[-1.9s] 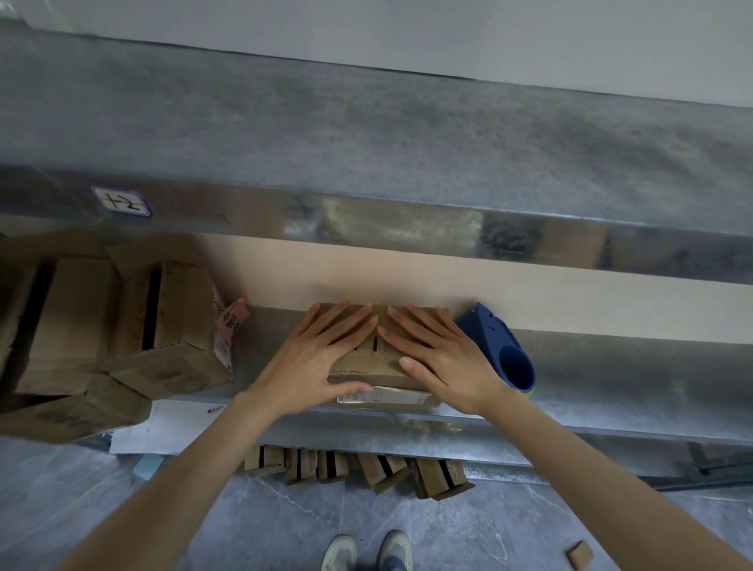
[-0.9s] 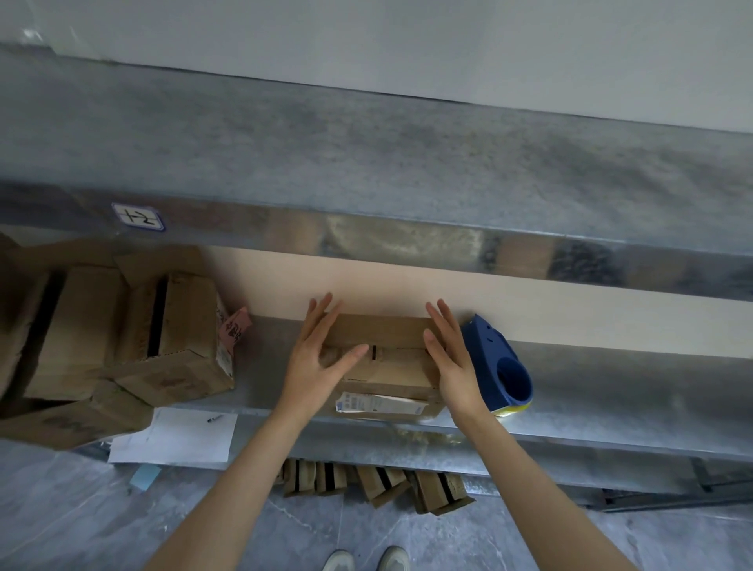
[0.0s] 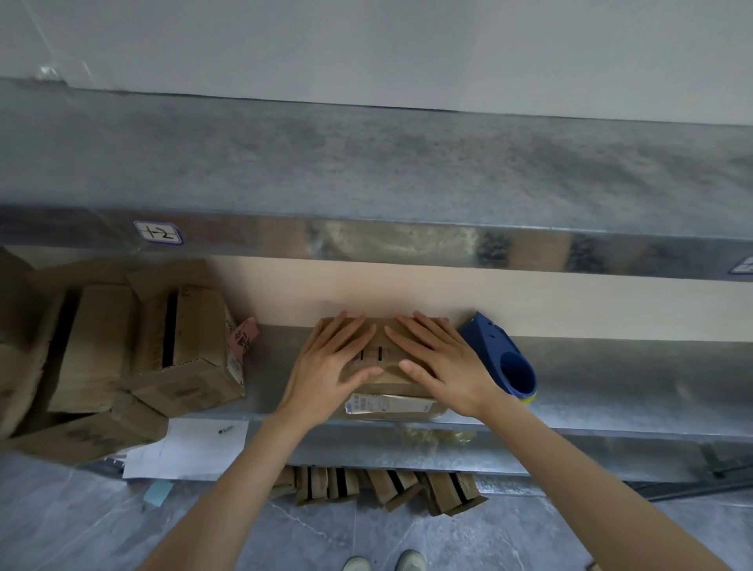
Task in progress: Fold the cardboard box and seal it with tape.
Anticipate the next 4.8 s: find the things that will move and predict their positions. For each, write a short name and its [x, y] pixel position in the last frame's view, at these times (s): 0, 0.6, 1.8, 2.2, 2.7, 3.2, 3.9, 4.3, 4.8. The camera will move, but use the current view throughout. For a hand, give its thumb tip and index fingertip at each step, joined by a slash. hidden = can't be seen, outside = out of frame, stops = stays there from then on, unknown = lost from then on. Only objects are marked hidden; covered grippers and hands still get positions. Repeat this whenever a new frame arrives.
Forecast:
small brown cardboard box: [386, 365] [379, 365] [373, 359] [390, 364] [406, 367] stops
left hand: [381, 365]/[373, 325] [387, 382]/[371, 322] [345, 350]/[329, 312] [395, 364]/[349, 326] [423, 395]/[369, 350] [423, 400]/[366, 351] stops
right hand: [403, 358]/[388, 324] [401, 358]/[387, 327] [416, 355]/[409, 334] [414, 354]/[401, 329] [430, 367]/[417, 340] [491, 368]/[479, 344] [484, 386]/[476, 338] [490, 378]/[479, 324] [483, 361]/[480, 325]

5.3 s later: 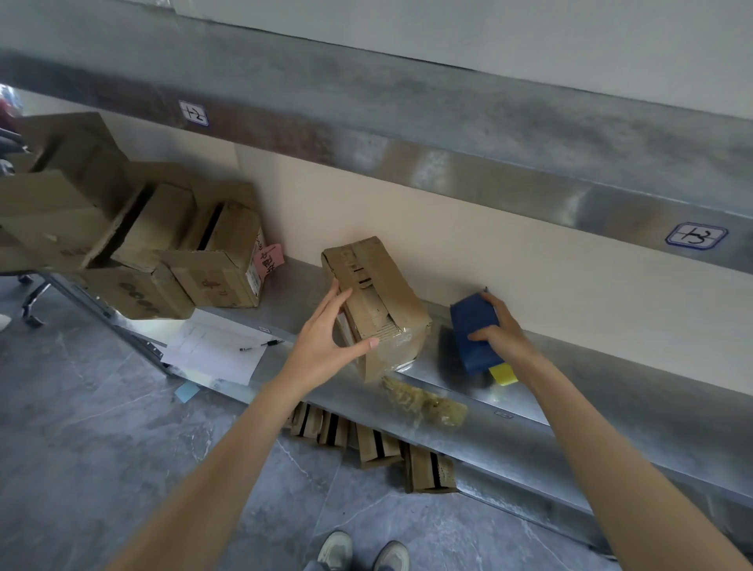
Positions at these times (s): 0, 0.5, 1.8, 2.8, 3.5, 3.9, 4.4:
small brown cardboard box: [376, 306] [358, 314] [306, 281] stops
blue tape dispenser: [479, 336] [456, 302] [394, 359] [411, 330] [401, 336] stops
left hand: [381, 340]/[353, 285] [375, 338]/[355, 290] [350, 322]/[369, 317] [382, 336]/[389, 301] [378, 318]/[381, 297] [391, 326]/[383, 301] [384, 326]/[378, 303]
right hand: [471, 332]/[481, 294] [452, 294]/[455, 259] [385, 377]/[366, 337] [408, 331]/[407, 289] stops

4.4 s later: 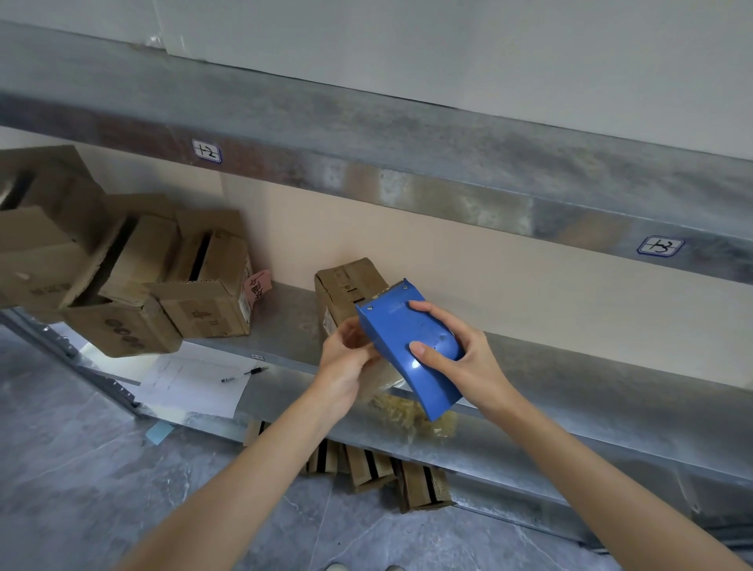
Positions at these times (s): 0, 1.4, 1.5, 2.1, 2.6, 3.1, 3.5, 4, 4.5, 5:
blue tape dispenser: [413, 348] [418, 350] [416, 352] [415, 355] [419, 352] [413, 349] [412, 366] [411, 373] [424, 379] [416, 397]
left hand: [386, 343]/[379, 321] [397, 337]/[392, 314] [396, 337]/[390, 313] [395, 337]/[394, 314] [388, 337]/[399, 316] [369, 310]/[375, 306] [364, 312]/[362, 298] [363, 319]/[369, 316] [352, 328]/[364, 322] [355, 356]/[373, 340]
right hand: [413, 344]/[410, 305] [420, 344]/[417, 306] [416, 346]/[415, 307] [414, 350]/[415, 311] [426, 355]/[422, 312] [415, 365]/[410, 317] [412, 382]/[397, 333] [415, 391]/[390, 351] [426, 390]/[394, 362] [409, 422]/[384, 382]

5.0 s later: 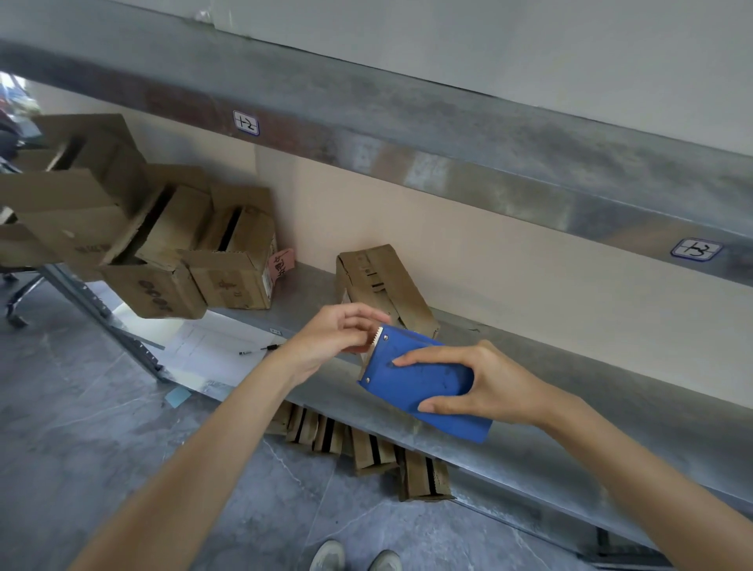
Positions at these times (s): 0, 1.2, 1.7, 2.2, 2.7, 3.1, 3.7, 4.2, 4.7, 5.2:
blue tape dispenser: [426, 381] [442, 391] [447, 391] [472, 398] [464, 391] [464, 394] [457, 395] [450, 395] [442, 395] [441, 386]
left hand: [369, 337]/[388, 323] [374, 351]/[382, 332] [370, 342]/[371, 317] [349, 346]/[359, 334] [371, 342]/[365, 328] [354, 343]/[351, 349] [355, 335]/[354, 339] [358, 339]/[358, 328] [357, 333]/[370, 318] [359, 336]/[367, 323]
right hand: [417, 403]/[396, 362] [434, 405]/[409, 372] [442, 404]/[417, 371] [454, 404]/[432, 373] [452, 397]/[427, 369] [453, 398]/[428, 371] [444, 399]/[421, 371] [437, 400]/[416, 371] [431, 400]/[412, 366] [431, 390]/[410, 361]

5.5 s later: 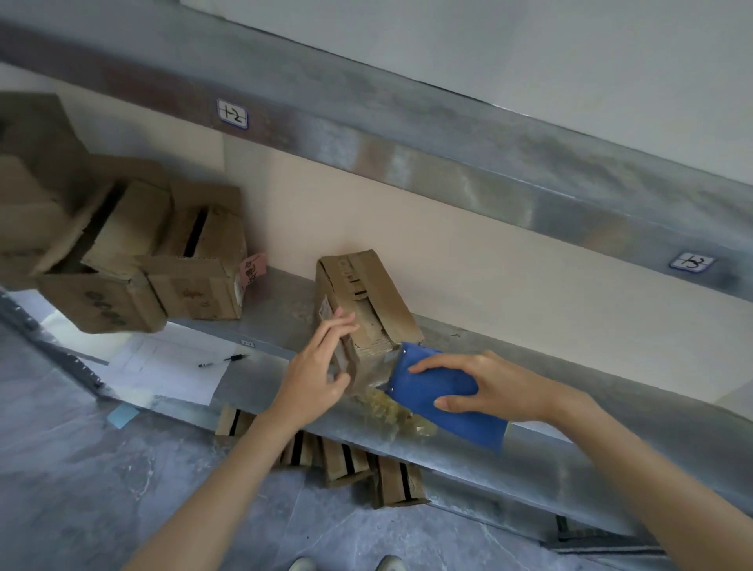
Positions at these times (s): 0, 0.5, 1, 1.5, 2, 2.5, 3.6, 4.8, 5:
blue tape dispenser: [447, 394] [460, 392] [465, 393] [468, 387] [465, 377] [502, 368] [476, 352] [456, 344] [457, 344]
left hand: [341, 369]/[359, 327] [362, 382]/[370, 327] [382, 375]/[370, 327] [366, 372]/[366, 331] [361, 374]/[360, 333] [369, 374]/[363, 334] stops
right hand: [432, 398]/[409, 368] [451, 410]/[417, 367] [455, 409]/[423, 370] [454, 401]/[425, 371] [459, 406]/[425, 369] [498, 385]/[466, 355] [458, 367]/[431, 340] [443, 357]/[441, 321] [448, 355]/[444, 311]

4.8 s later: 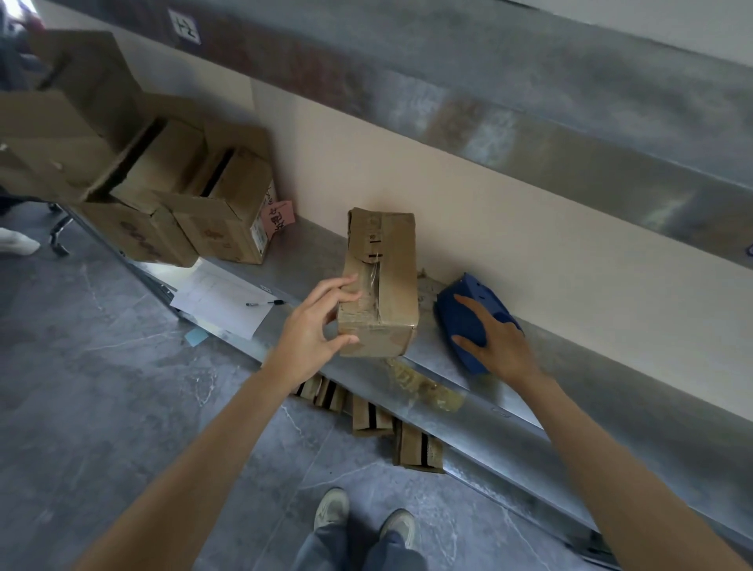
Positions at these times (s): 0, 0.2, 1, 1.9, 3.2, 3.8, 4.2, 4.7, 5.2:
blue tape dispenser: [473, 321] [474, 322] [491, 321] stops
left hand: [361, 341]/[361, 294] [361, 339]/[362, 292] [373, 336]/[366, 292] [364, 307]/[355, 263] [344, 307]/[349, 271] [356, 306]/[348, 266] [388, 324]/[351, 261] [382, 328]/[370, 273] [364, 330]/[364, 280]
right hand: [457, 333]/[461, 293] [463, 332]/[465, 283] [389, 341]/[393, 280] [408, 302]/[401, 282] [417, 304]/[403, 282] [387, 322]/[399, 280] [384, 321]/[397, 285] [387, 328]/[394, 285] [391, 337]/[390, 286]

